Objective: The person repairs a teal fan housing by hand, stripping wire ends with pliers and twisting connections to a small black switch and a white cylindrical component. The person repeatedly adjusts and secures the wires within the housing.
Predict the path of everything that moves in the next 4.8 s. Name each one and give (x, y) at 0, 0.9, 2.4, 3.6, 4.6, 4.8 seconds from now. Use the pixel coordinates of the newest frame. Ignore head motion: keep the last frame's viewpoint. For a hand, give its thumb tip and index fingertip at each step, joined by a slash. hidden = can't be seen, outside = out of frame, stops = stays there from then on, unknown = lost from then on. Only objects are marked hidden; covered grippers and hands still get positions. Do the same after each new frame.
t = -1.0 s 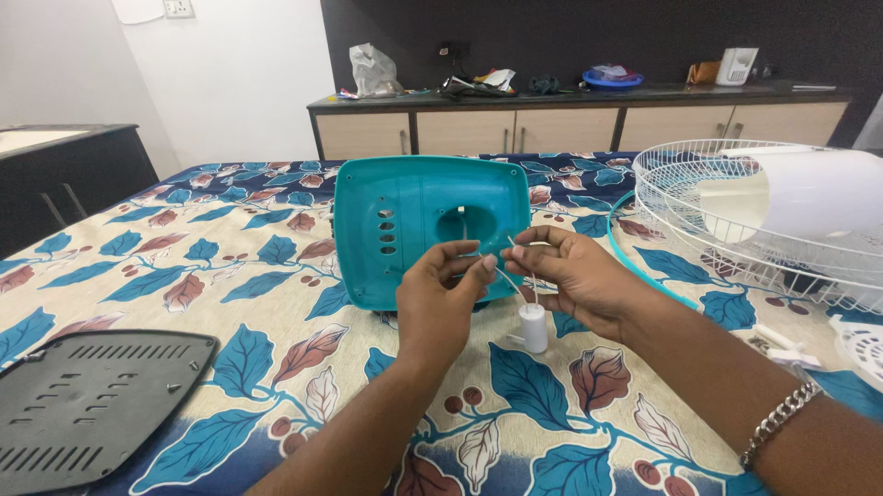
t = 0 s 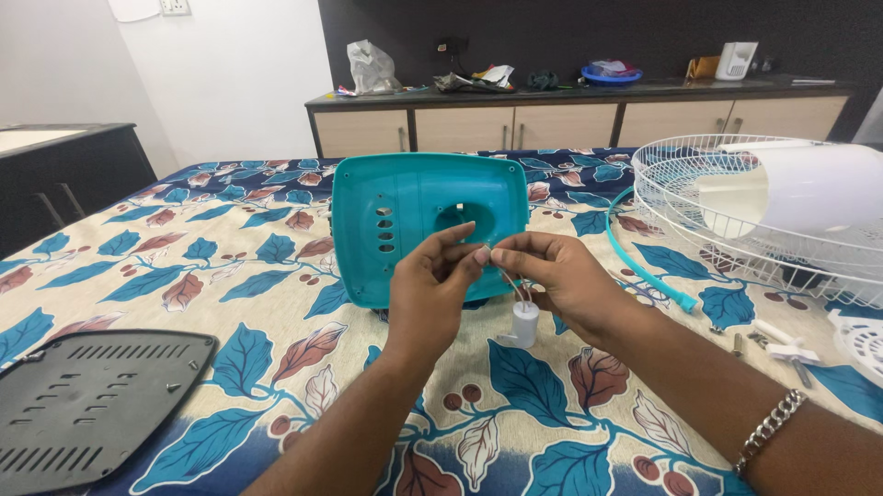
white cylindrical capacitor with wire leads: (524, 324) (523, 322) (532, 341) (543, 337) (553, 333) (557, 338)
left hand: (482, 254)/(474, 229) (484, 255)/(481, 248) (472, 263)/(475, 261) (468, 282)/(463, 288) (459, 249)/(465, 216) (477, 279)/(486, 252)
right hand: (500, 253)/(492, 260) (502, 253)/(488, 260) (496, 263)/(485, 280) (488, 287)/(492, 287) (505, 257)/(518, 270) (509, 258)/(507, 272)

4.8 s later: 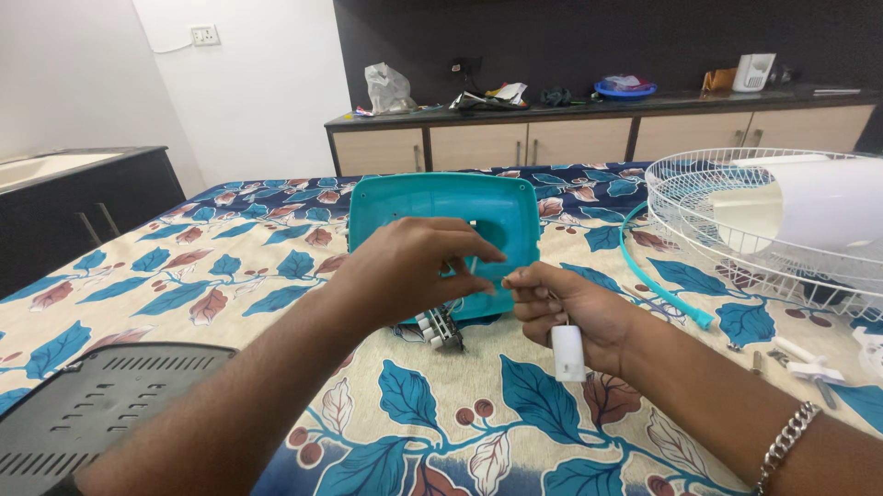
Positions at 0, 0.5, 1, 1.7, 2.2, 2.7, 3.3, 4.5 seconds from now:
white cylindrical capacitor with wire leads: (567, 353) (561, 350) (575, 342) (576, 353) (575, 344) (571, 347) (569, 331) hidden
left hand: (486, 295)/(495, 267) (491, 278)/(489, 275) (489, 266)/(492, 285) (488, 289)/(488, 283) (494, 270)/(485, 273) (490, 283)/(490, 275) (486, 260)/(495, 266) (484, 274)/(487, 292)
right hand: (518, 273)/(516, 287) (508, 273)/(518, 288) (510, 278)/(513, 280) (511, 282)/(527, 294) (512, 288)/(514, 289) (519, 276)/(522, 289) (516, 266)/(514, 264) (505, 303)/(507, 286)

